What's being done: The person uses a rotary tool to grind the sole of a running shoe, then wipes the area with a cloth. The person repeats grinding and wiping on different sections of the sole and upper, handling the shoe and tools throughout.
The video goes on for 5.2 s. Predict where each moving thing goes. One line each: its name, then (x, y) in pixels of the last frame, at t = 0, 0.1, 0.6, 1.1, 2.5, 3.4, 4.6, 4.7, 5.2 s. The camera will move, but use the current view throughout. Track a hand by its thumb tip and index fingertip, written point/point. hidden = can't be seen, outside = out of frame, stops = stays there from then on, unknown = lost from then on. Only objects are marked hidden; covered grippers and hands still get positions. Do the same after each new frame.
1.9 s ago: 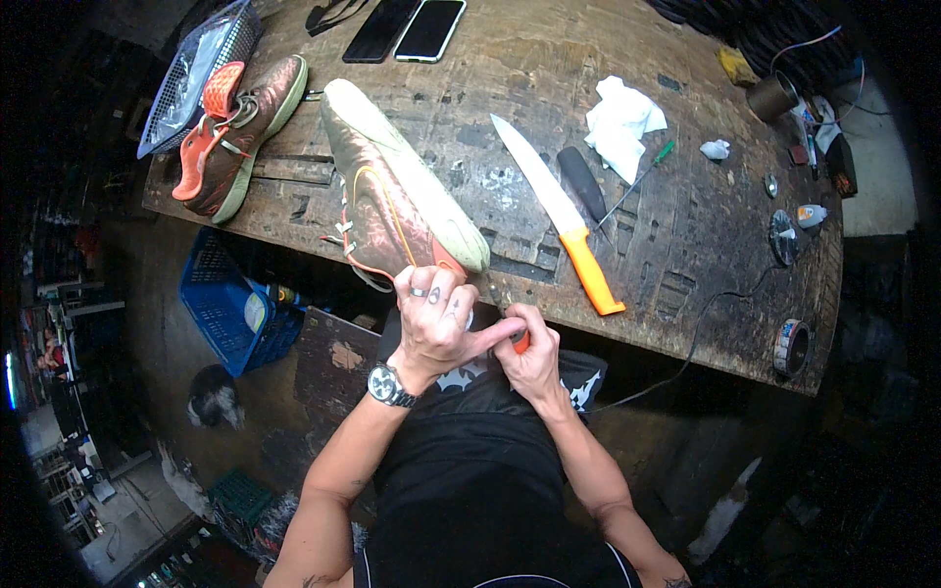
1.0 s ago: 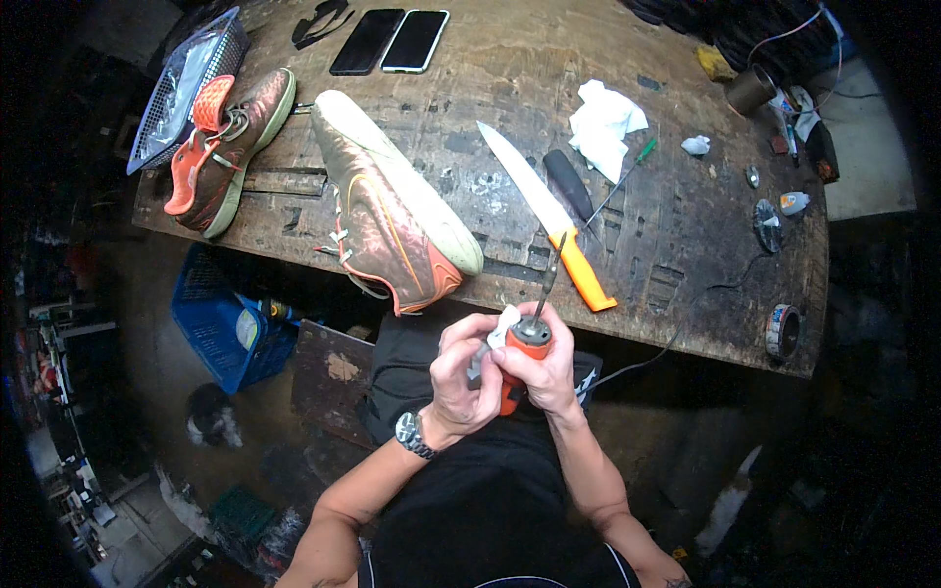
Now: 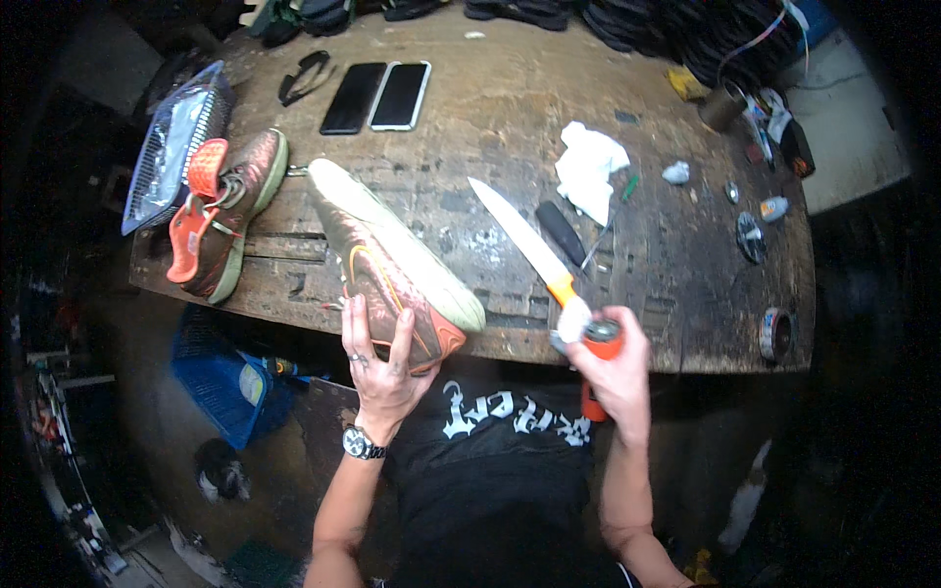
brown and orange running shoe: (390, 272) (385, 264) (286, 248) (293, 362) (452, 360) (419, 367) (427, 368) stops
orange-handled corded tool: (600, 350) (638, 338) (690, 297) (678, 284) (687, 299) stops
small white cloth: (570, 320) (595, 323) (613, 298) (613, 298) (787, 370) (760, 368) (525, 370) (503, 354) (499, 375)
left hand: (438, 355)/(411, 305) (419, 353)/(386, 302) (299, 316)/(240, 233) (275, 400)/(227, 271) (421, 379)/(374, 364) (431, 401)/(373, 348) (452, 414)/(439, 396) (447, 412)/(440, 396) (454, 416)/(437, 395)
right hand: (569, 343)/(592, 321) (614, 326)/(642, 306) (676, 315)/(696, 250) (672, 310)/(686, 251) (791, 351)/(790, 353) (760, 338)/(760, 331) (478, 339)/(485, 337) (470, 340)/(474, 336) (499, 372)/(495, 358)

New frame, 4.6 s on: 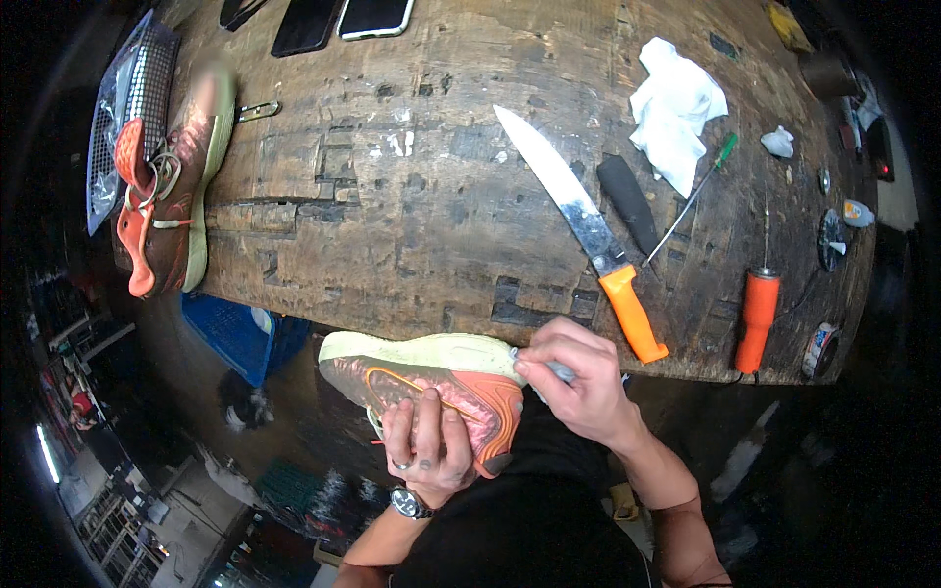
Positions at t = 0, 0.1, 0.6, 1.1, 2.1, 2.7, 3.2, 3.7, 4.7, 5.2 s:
brown and orange running shoe: (434, 390) (434, 387) (434, 390) (441, 388) (442, 389) (420, 384) (398, 379) (377, 371) (416, 404) (416, 397)
orange-handled corded tool: (759, 312) (759, 312) (759, 312) (759, 312) (759, 312) (759, 312) (759, 312) (759, 312) (631, 426) (585, 401)
small white cloth: (556, 372) (530, 343) (524, 369) (546, 401) (491, 338) (543, 370) (486, 337) (457, 347) (579, 310) (579, 310)
left hand: (465, 424)/(450, 410) (460, 420)/(451, 409) (468, 427)/(447, 410) (485, 434)/(435, 406) (486, 431)/(437, 408) (452, 419)/(367, 354) (421, 407)/(356, 336) (397, 405)/(336, 328) (429, 430)/(389, 360) (427, 437)/(391, 353)
right hand: (501, 352)/(510, 347) (490, 346)/(495, 338) (524, 385)/(520, 371) (537, 391)/(543, 383) (510, 360)/(507, 351) (534, 376)/(534, 367) (454, 335)/(449, 326) (448, 347)/(459, 348) (613, 455)/(616, 383) (558, 414)/(576, 385)

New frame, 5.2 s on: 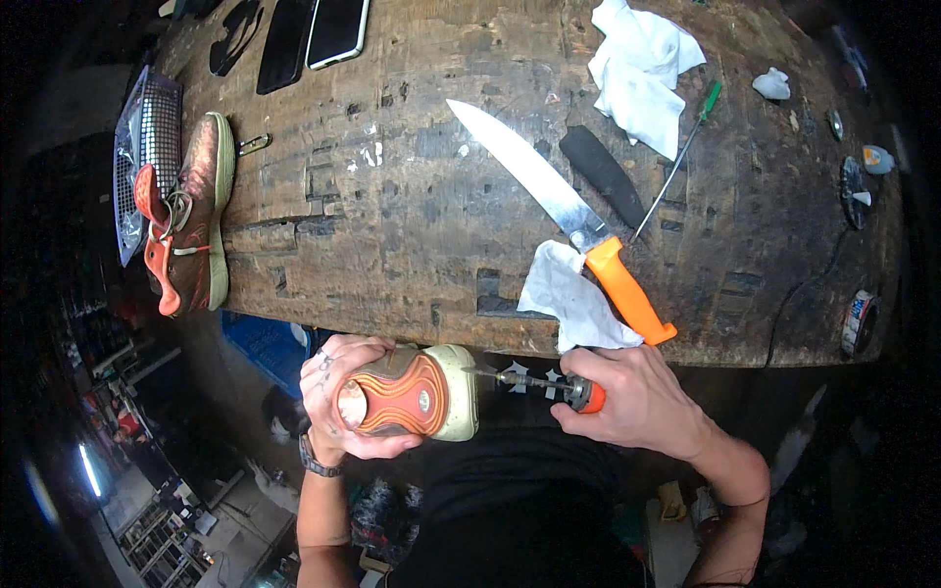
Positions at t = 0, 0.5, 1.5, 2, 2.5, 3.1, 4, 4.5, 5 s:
brown and orange running shoe: (409, 394) (407, 393) (422, 402) (418, 402) (417, 400) (403, 386) (385, 386) stops
left hand: (422, 433)/(383, 352) (421, 433)/(381, 351) (441, 448)/(386, 371) (438, 447)/(384, 370) (436, 449)/(381, 370) (418, 428)/(355, 342) (372, 427)/(321, 363) stops
right hand: (560, 411)/(578, 378) (565, 411)/(587, 385) (574, 417)/(595, 389) (576, 420)/(595, 390) (578, 423)/(596, 395) (562, 414)/(572, 381) (547, 408)/(566, 394) stops

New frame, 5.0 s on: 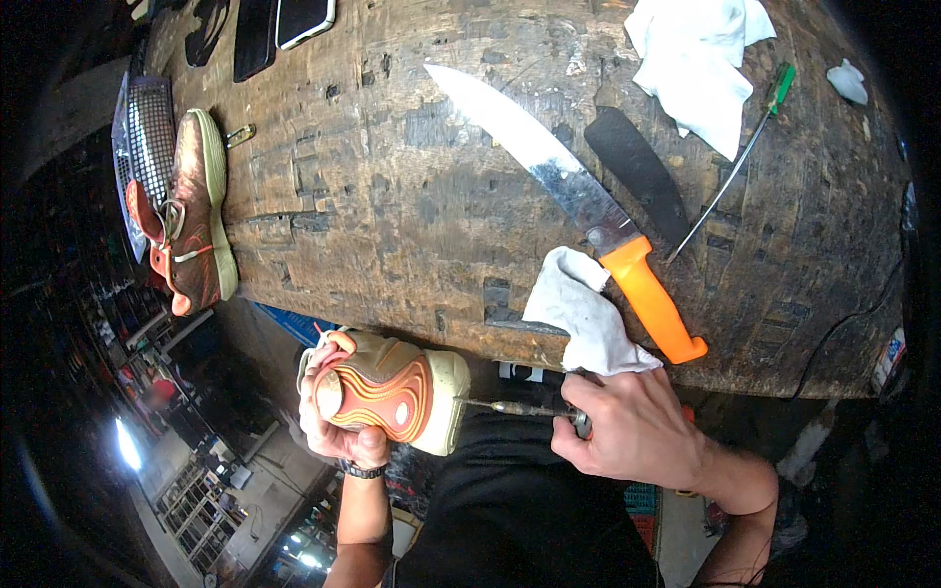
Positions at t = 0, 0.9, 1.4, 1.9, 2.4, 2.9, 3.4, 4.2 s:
brown and orange running shoe: (393, 394) (366, 377) (362, 380) (366, 377) (362, 380) stops
orange-handled corded tool: (584, 422) (543, 409) (510, 415) (528, 414) (526, 409) (517, 414) stops
left hand: (379, 440)/(323, 363) (340, 352)/(346, 320) (354, 337)/(367, 326) (357, 334)/(370, 326) (353, 337)/(366, 330) (349, 340)/(364, 330) (351, 341)/(366, 328) (355, 345)/(370, 330)
right hand: (560, 421)/(582, 410) (522, 414)/(539, 399) (493, 417)/(505, 407) (509, 414)/(525, 405) (505, 409)/(521, 397) (498, 414)/(511, 401) (502, 414)/(519, 402) (505, 416)/(521, 407)

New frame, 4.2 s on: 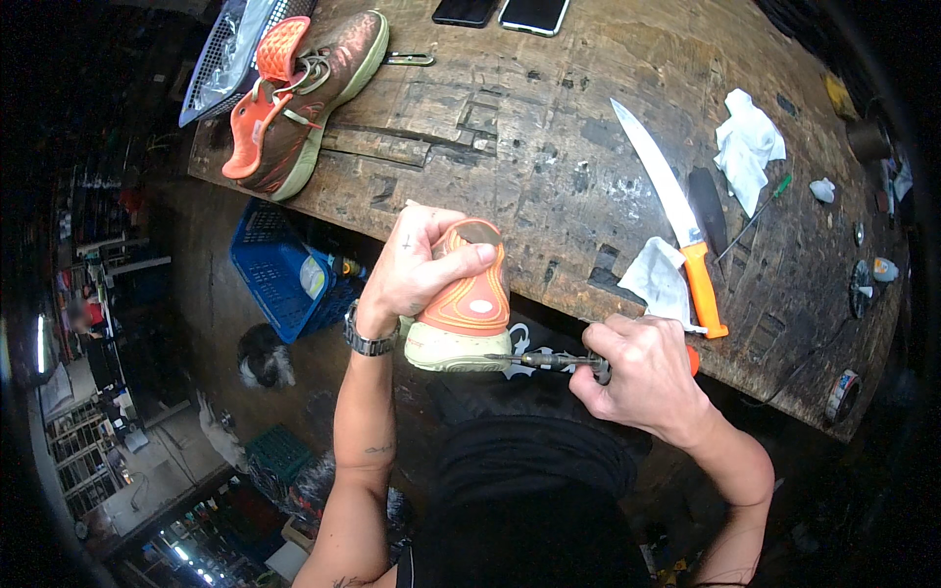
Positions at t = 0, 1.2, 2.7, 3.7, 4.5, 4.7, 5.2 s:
orange-handled corded tool: (600, 367) (599, 368) (614, 361) (611, 362) (619, 360) (617, 359) (608, 360)
right hand: (584, 368)/(603, 357) (590, 368)/(607, 357) (599, 364)/(620, 353) (600, 364)/(619, 352) (608, 358)/(625, 345) (608, 360)/(624, 346) (598, 362)/(612, 345)

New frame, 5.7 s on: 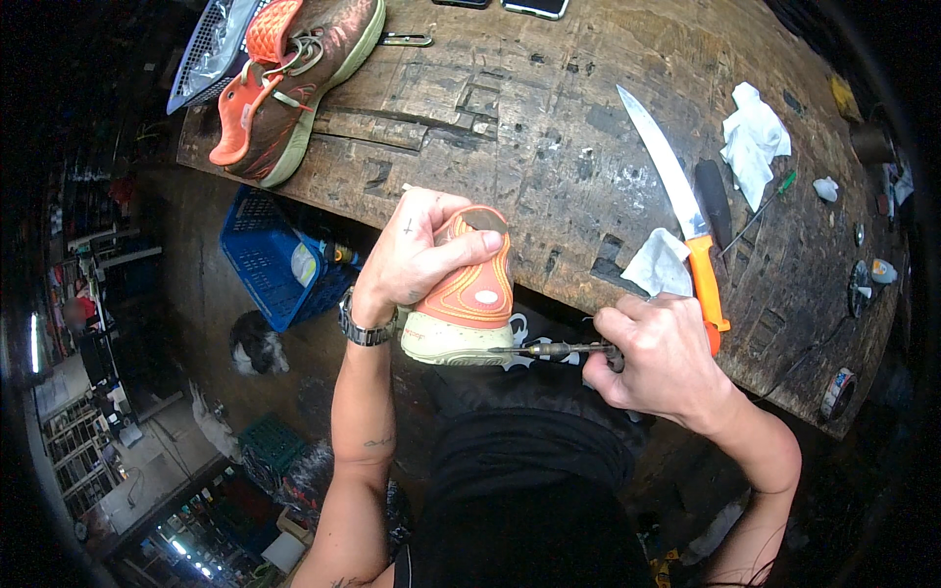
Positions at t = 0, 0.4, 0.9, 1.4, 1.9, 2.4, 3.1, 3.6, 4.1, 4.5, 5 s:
orange-handled corded tool: (613, 354) (609, 363) (613, 351) (615, 351) (607, 354) (612, 351) (610, 355) (610, 355) (607, 355) (606, 379) (762, 326)
left hand: (501, 240)/(492, 248) (494, 233)/(492, 240) (496, 231)/(493, 238) (498, 231)/(495, 239) (500, 234)/(494, 242) (502, 233)/(495, 243) (505, 237)/(497, 249) (504, 238)/(496, 249) (502, 242)/(497, 248) (499, 231)/(496, 240) (482, 227)/(479, 234)
right hand: (605, 359)/(620, 342) (594, 366)/(613, 347) (598, 355)/(613, 340) (602, 352)/(620, 340) (596, 354)/(613, 343) (591, 353)/(615, 338) (599, 357)/(615, 342) (601, 358)/(615, 341) (596, 356)/(611, 338) (587, 389)/(606, 363) (740, 347)/(771, 271)

